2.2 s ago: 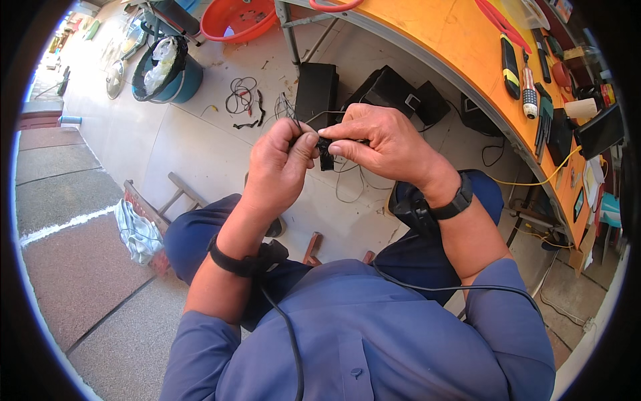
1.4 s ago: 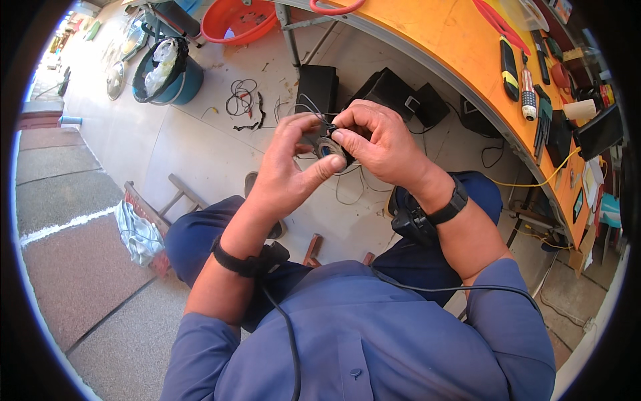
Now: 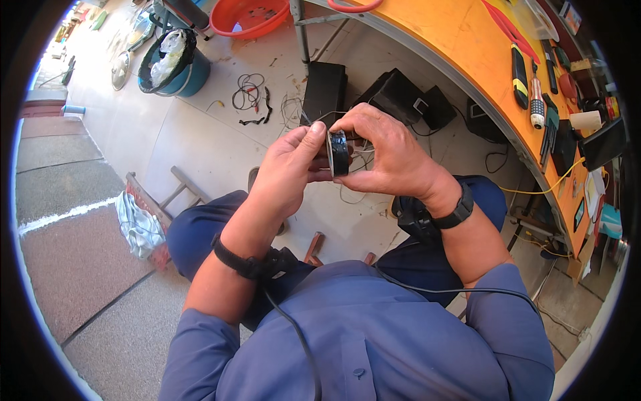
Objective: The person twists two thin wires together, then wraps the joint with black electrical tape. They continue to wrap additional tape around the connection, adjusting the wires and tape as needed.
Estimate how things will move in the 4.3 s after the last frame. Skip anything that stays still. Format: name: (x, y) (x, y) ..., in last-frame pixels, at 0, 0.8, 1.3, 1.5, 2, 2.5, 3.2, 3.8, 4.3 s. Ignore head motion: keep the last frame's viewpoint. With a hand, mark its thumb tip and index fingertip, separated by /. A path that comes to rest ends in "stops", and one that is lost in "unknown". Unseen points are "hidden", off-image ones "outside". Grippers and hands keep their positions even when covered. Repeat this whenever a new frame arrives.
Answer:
roll of black electrical tape: (338, 153) (348, 126) (344, 157) (341, 163) (332, 156) (322, 177) (310, 144) (330, 126) (337, 138)
thin spliced black cable: (351, 144) (336, 143) (334, 143) (336, 144) (341, 138) (341, 143) (338, 146) (340, 145) (349, 144)
left hand: (321, 124)/(333, 138) (339, 146)/(327, 161) (336, 149)/(318, 155) (338, 149)/(320, 153) (351, 168)/(334, 141) (335, 155)/(340, 153) (289, 100)/(319, 132) (289, 106)/(316, 138) (345, 154)/(320, 105)
right hand: (341, 175)/(339, 134) (351, 134)/(358, 117) (348, 152)/(340, 142) (348, 152)/(341, 143) (349, 147)/(351, 141) (348, 145)/(348, 139) (344, 154)/(342, 145) (346, 153)/(350, 149) (353, 143)/(352, 158)

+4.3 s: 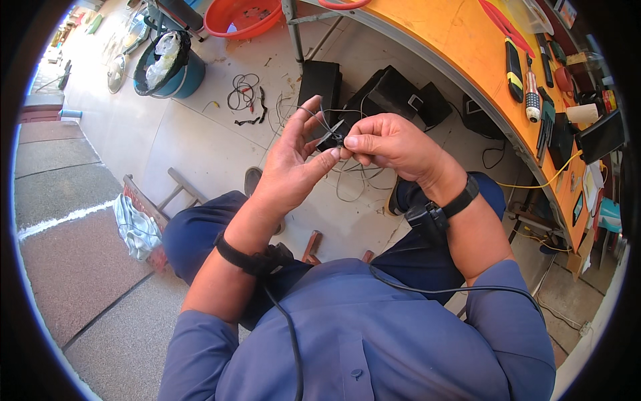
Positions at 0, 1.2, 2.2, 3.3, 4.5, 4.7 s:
roll of black electrical tape: (330, 135) (318, 139) (326, 148) (321, 154) (339, 115) (335, 129)
left hand: (338, 151)/(313, 103) (332, 146)/(299, 112) (338, 156)/(333, 130) (291, 112)/(325, 145) (325, 137)/(325, 144) (329, 139)/(324, 147)
right hand: (345, 140)/(345, 155) (342, 138)/(343, 136) (343, 138)/(349, 133) (335, 177)/(340, 143) (349, 113)/(338, 128) (337, 122)/(339, 123)

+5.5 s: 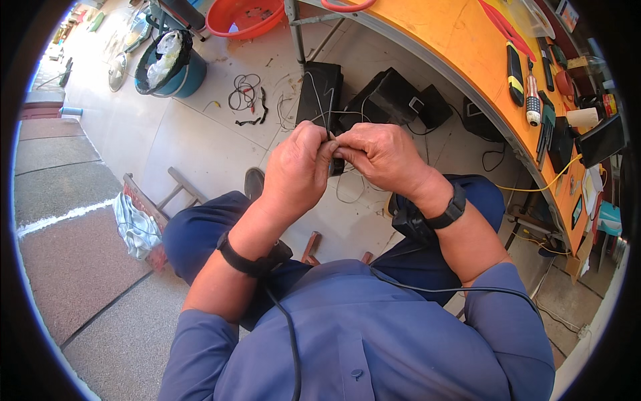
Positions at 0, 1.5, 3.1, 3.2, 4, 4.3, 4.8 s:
roll of black electrical tape: (337, 166) (316, 158) (328, 161) (328, 161) hidden hidden hidden
thin spliced black cable: (334, 141) (337, 146) (349, 139) (350, 139) (344, 135) stops
left hand: (334, 146)/(324, 142) (332, 156)/(327, 152) (351, 159)/(344, 154) (352, 160)/(345, 154) (346, 151)/(348, 147) (345, 149)/(349, 155) (346, 150)/(351, 154)
right hand: (340, 155)/(339, 148) (334, 155)/(342, 154) (350, 117)/(351, 122) (349, 118)/(351, 121) (348, 116)/(338, 120) (346, 116)/(333, 124) (342, 122)/(337, 126)

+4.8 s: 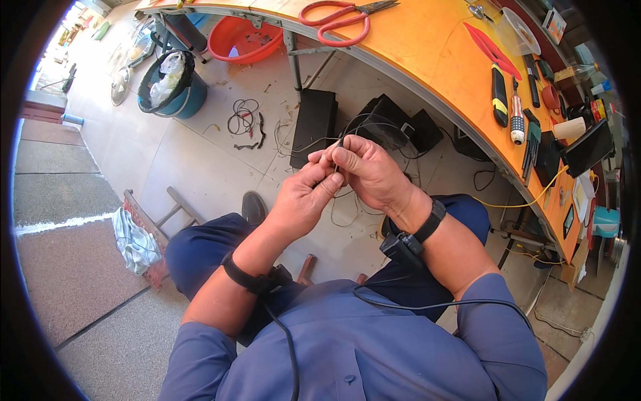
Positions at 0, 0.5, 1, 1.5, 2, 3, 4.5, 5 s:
roll of black electrical tape: hidden hidden hidden hidden (307, 199) (262, 174) (229, 159) (336, 204)
thin spliced black cable: (338, 160) (335, 162) (360, 183) (335, 166) (331, 175) (312, 147) (391, 152) (367, 173)
left hand: (339, 177)/(344, 180) (341, 181)/(339, 184) (343, 240)/(336, 236) (328, 185)/(332, 176) (315, 166)/(329, 163) (252, 131)/(273, 134) (220, 130)/(231, 127) (351, 210)/(349, 193)
right hand: (336, 151)/(331, 154) (335, 150)/(320, 156) (366, 113)/(346, 120) (337, 162)/(328, 167) (341, 185)/(342, 192) (354, 182)/(358, 193) (394, 141)/(379, 153) (381, 131)/(353, 145)

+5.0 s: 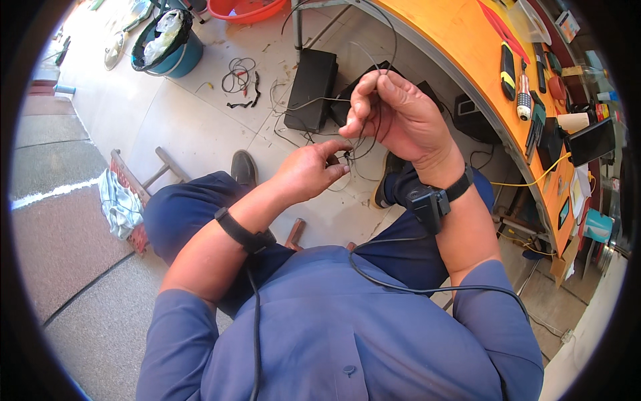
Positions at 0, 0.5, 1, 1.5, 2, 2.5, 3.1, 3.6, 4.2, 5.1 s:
roll of black electrical tape: (332, 160) (300, 154) (259, 146) (271, 132) (262, 120) (254, 114) (261, 119) (265, 122) stops
thin spliced black cable: (369, 125) (316, 142) (287, 128) (294, 113) (295, 109) (299, 111) (312, 112) (314, 114) (320, 111) (321, 110)
left hand: (347, 168)/(346, 150) (317, 137)/(321, 138) (272, 112)/(283, 107) (276, 100)/(284, 99) (262, 86)/(268, 87) (250, 80)/(256, 82) (261, 83)/(266, 90) (266, 86)/(271, 94) (267, 90)/(272, 92) (271, 91)/(274, 92)
right hand: (390, 76)/(359, 88) (346, 75)/(323, 91) (301, 138)/(291, 136) (307, 130)/(304, 136) (317, 128)/(310, 131) (327, 130)/(321, 132) (324, 114)/(314, 123) (323, 114)/(316, 124) (325, 115)/(322, 121) (326, 112)/(321, 121)

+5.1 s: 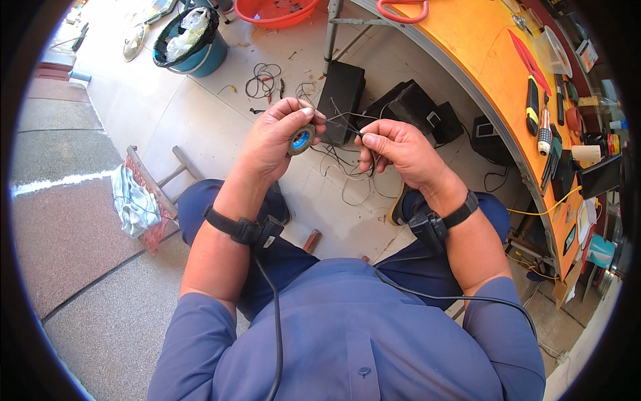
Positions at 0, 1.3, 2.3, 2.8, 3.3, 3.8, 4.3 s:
roll of black electrical tape: (301, 139) (301, 141) (173, 187) (148, 199) stops
thin spliced black cable: (359, 133) (355, 133) (356, 121) (349, 122) (342, 122) (340, 123) (337, 123)
short black twist tie: (137, 208) (137, 208) (137, 208) (137, 208) (137, 208) (143, 204) (125, 218)
left hand: (309, 108)/(312, 109) (310, 110)/(311, 112) (145, 167)/(144, 171) (160, 196)/(141, 196) (161, 212)/(150, 210) (163, 216)/(158, 217) (112, 219)/(111, 220)
right hand: (364, 136)/(357, 143) (361, 135)/(354, 141) (364, 125)/(359, 128) unknown

